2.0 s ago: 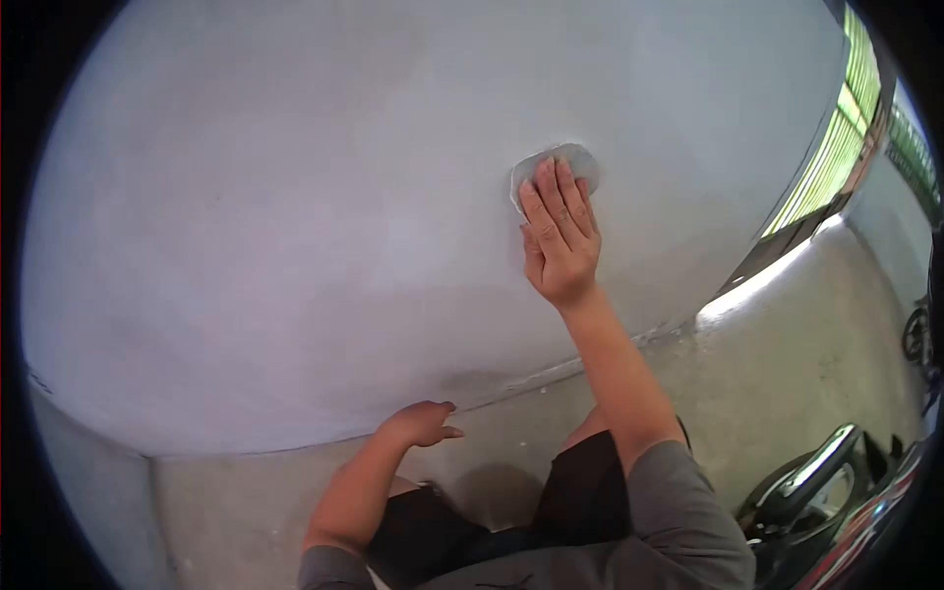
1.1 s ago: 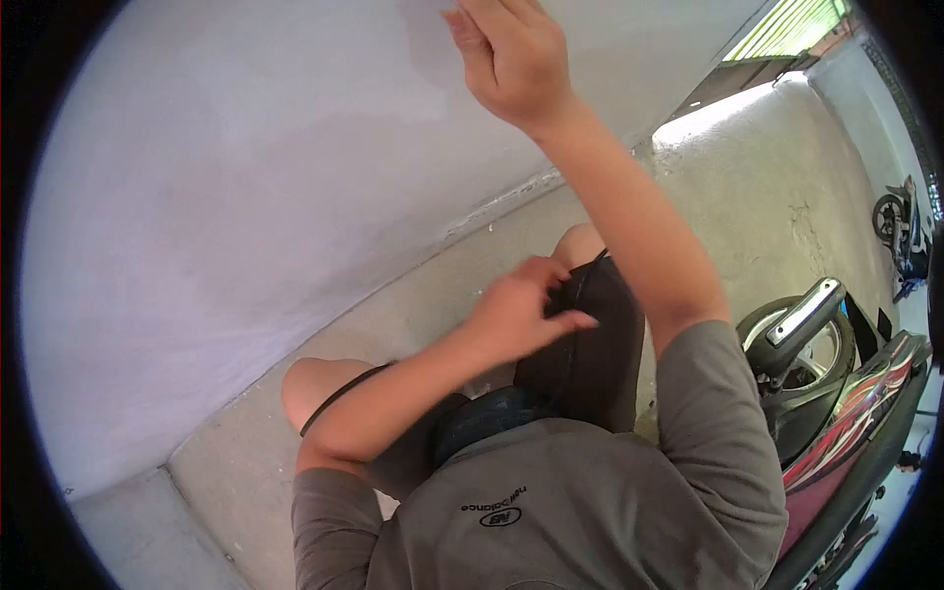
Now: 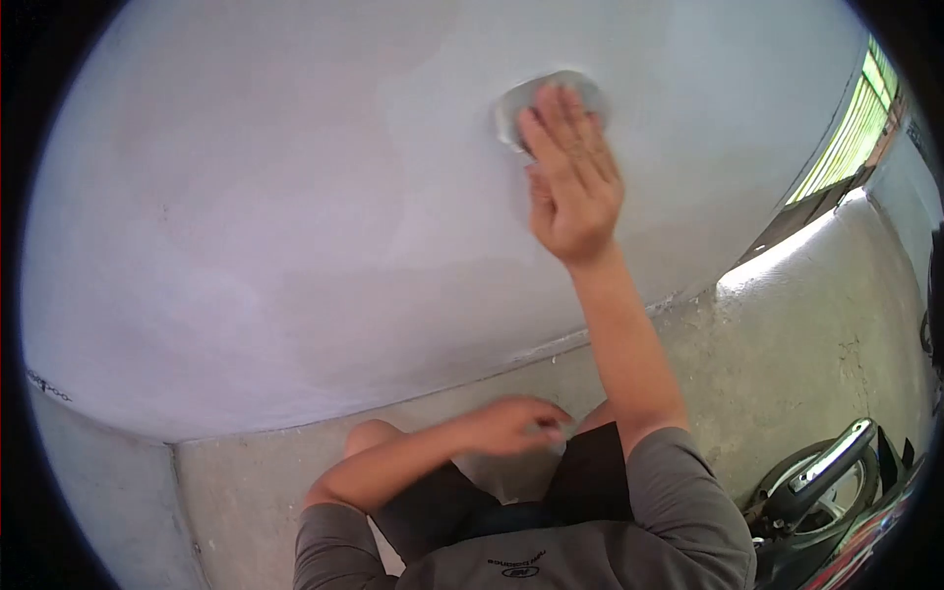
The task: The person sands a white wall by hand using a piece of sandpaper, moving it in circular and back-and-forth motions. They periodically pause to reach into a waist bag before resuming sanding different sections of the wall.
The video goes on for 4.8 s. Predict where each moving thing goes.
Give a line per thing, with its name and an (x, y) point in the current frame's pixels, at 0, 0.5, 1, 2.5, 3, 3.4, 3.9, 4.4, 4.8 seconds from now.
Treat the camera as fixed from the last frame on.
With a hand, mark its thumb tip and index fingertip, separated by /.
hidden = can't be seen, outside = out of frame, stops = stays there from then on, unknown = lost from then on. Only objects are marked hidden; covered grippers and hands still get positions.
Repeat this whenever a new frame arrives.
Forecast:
round gray sandpaper: (550, 109) hidden hidden hidden hidden (615, 95) (633, 77) (615, 79) (588, 77)
left hand: (557, 436)/(566, 423) (481, 504)/(466, 493) (493, 588)/(491, 579) unknown
right hand: (525, 158)/(518, 115) (578, 164)/(575, 128) (596, 150)/(598, 99) unknown

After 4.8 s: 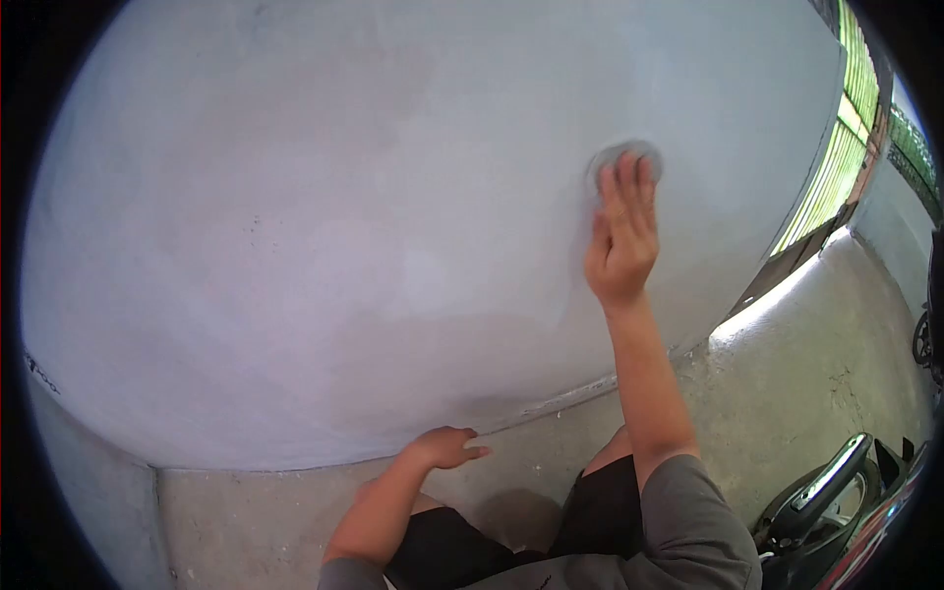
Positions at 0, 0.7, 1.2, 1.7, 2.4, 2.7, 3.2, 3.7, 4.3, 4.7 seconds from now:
round gray sandpaper: (625, 168) (634, 161) (657, 140) (640, 163) (637, 168) (625, 169) (679, 161) (649, 163) (712, 164) (699, 161)
left hand: (490, 455)/(476, 436) (508, 459)/(491, 434) (508, 454)/(487, 429) (508, 454)/(488, 430) (508, 454)/(488, 432) (506, 454)/(486, 432) (505, 451)/(489, 425) (510, 452)/(491, 427) (517, 450)/(504, 426) (520, 445)/(512, 422)
right hand: (589, 212)/(592, 177) (612, 196)/(620, 158) (626, 177)/(630, 142) (620, 194)/(629, 157) (631, 197)/(636, 157) (623, 198)/(632, 159) (641, 189)/(654, 153) (630, 193)/(641, 156) (685, 181)/(699, 154) (674, 185)/(686, 156)

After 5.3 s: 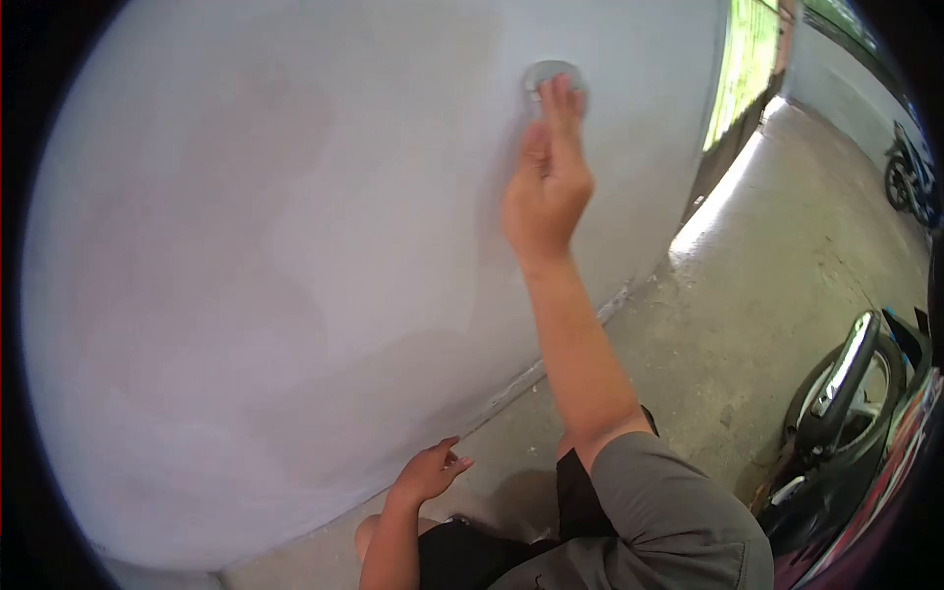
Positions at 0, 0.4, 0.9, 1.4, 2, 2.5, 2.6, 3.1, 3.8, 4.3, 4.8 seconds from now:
round gray sandpaper: (555, 87) (501, 95) (512, 99) (595, 112) (639, 160) (647, 129) (648, 134) (636, 131) (645, 138) (636, 121) (645, 121)
left hand: (472, 462)/(457, 440) (476, 460)/(458, 441) (481, 460)/(460, 438) (482, 460)/(462, 439) (468, 462)/(446, 441) (465, 465)/(444, 443) (469, 464)/(448, 442) (482, 460)/(460, 437) (493, 461)/(473, 437) stops
right hand: (512, 131)/(521, 86) (477, 153)/(482, 102) (500, 147)/(504, 102) (549, 140)/(572, 106) (638, 159)/(637, 151) (634, 137)/(634, 128) (640, 140)/(638, 133) (633, 139)/(641, 121) (641, 147)/(645, 129) (631, 137)/(639, 119) (629, 136)/(634, 118)

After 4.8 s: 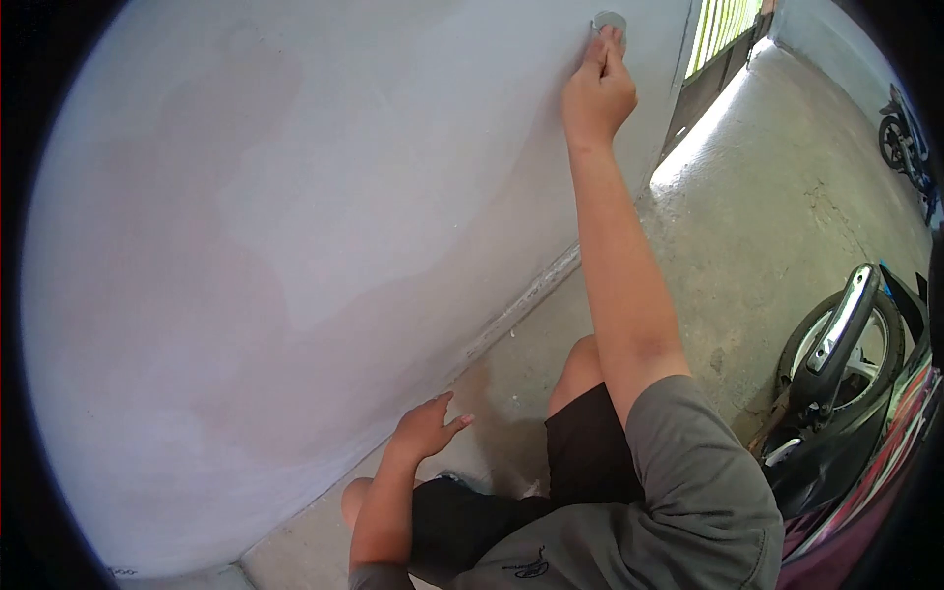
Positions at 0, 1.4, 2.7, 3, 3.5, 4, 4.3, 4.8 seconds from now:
round gray sandpaper: (608, 32) (488, 134) (457, 252) (449, 219) (457, 221) (463, 210) (467, 236) (485, 245)
left hand: (470, 418)/(448, 394) (450, 421)/(426, 402) (457, 425)/(440, 406) (452, 425)/(432, 408) (462, 422)/(443, 404) (463, 430)/(444, 414) (459, 430)/(441, 418) (453, 422)/(436, 412)
right hand: (588, 49)/(595, 30) (468, 165)/(483, 125) (444, 277)/(456, 239) (428, 261)/(443, 221) (436, 260)/(449, 221) (447, 250)/(453, 212) (454, 264)/(458, 230) (481, 272)/(486, 245)

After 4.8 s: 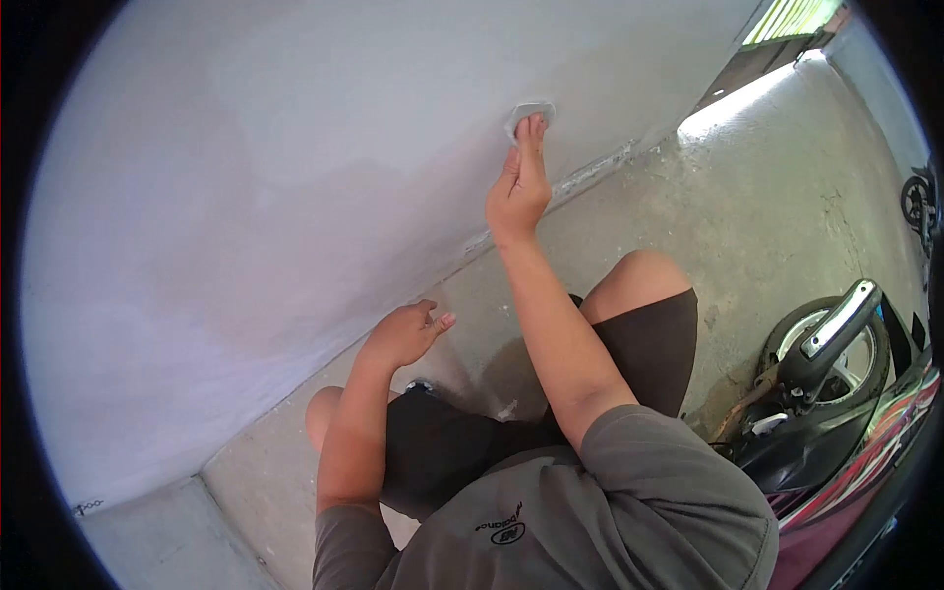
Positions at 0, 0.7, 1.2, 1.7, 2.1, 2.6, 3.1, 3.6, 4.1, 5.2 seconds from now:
round gray sandpaper: (529, 121) (503, 173) (518, 189) (510, 211) (552, 136) (407, 72) (410, 27) (364, 37) outside hidden
right hand: (519, 148)/(530, 121) (493, 181)/(516, 160) (519, 187)/(522, 177) (513, 201)/(507, 199) (540, 145)/(555, 132) (390, 122)/(388, 68) (400, 82)/(373, 41) (363, 109)/(327, 77) (381, 29)/outside (216, 38)/(171, 28)

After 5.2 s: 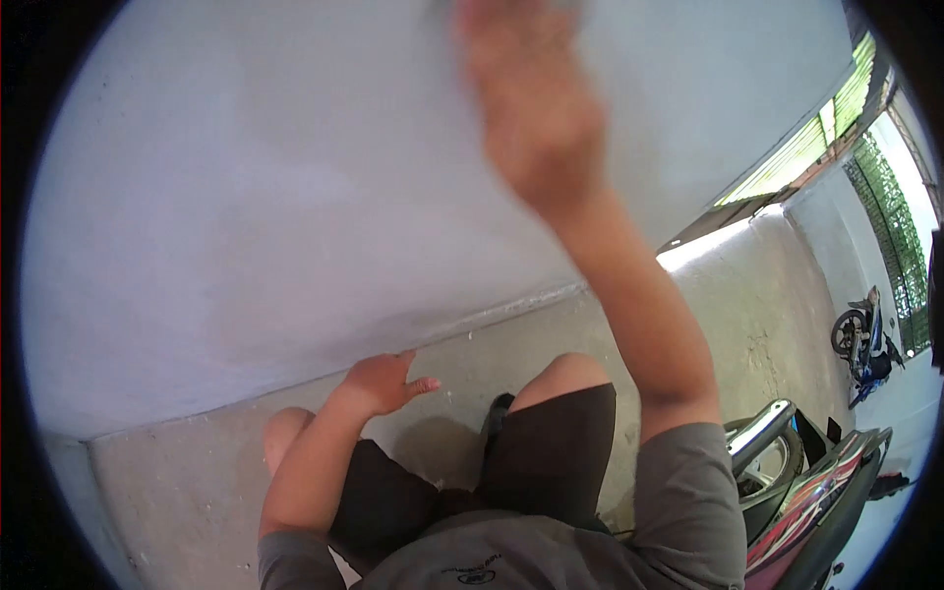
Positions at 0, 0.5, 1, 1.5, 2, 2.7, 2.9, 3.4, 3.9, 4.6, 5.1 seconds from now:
round gray sandpaper: (501, 12) (555, 6) hidden hidden hidden hidden hidden hidden hidden hidden hidden
left hand: (435, 384)/(408, 354) (436, 380)/(401, 354) (429, 375)/(394, 358) (424, 379)/(389, 357) (415, 374)/(383, 357) (408, 372)/(377, 351) stops
right hand: (473, 86)/(455, 41) (522, 61)/(513, 11) unknown

